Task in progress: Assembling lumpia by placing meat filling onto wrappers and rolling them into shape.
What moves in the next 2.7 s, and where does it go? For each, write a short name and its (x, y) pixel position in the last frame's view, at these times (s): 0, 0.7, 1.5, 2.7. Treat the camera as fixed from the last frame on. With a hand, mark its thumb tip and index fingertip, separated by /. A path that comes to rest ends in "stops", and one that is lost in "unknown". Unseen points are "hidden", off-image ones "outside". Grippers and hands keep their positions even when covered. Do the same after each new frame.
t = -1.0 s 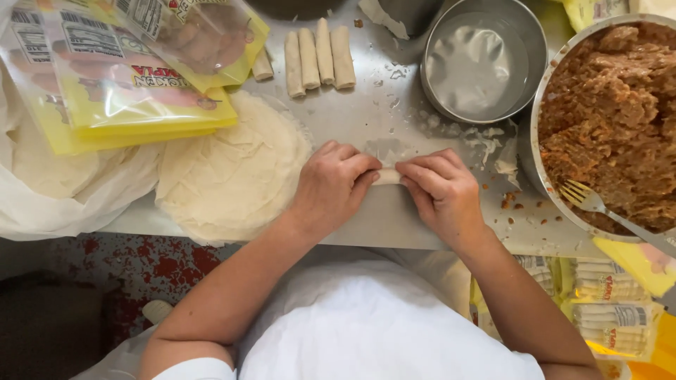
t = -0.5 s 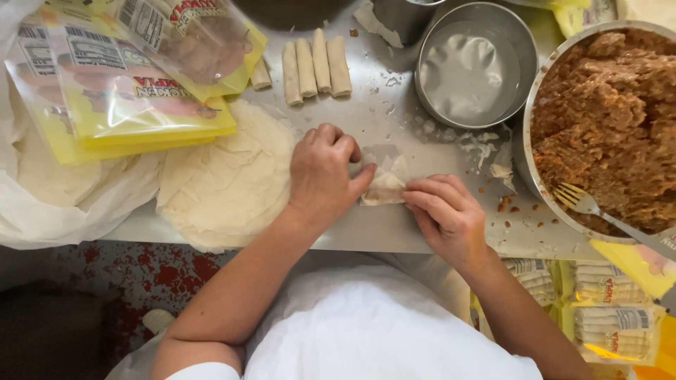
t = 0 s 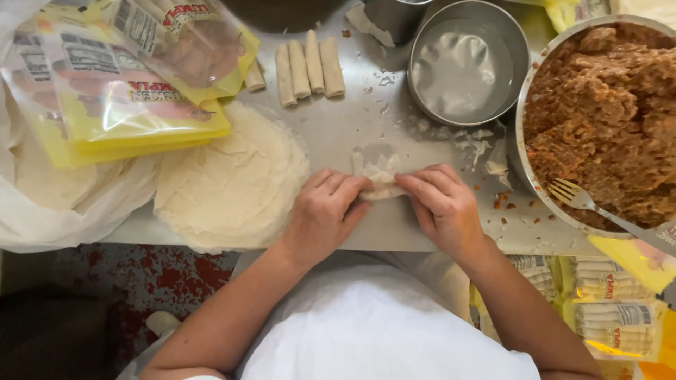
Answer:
lumpia roll in a thin white wrapper: (381, 188) (370, 165) (372, 162) (315, 65)
left hand: (364, 204)/(368, 188) (363, 177)/(362, 158) (366, 176)/(365, 150) (237, 180)/(224, 174)
right hand: (408, 186)/(396, 182) (389, 159)/(385, 154) (392, 151)/(379, 139) (368, 199)/(351, 201)

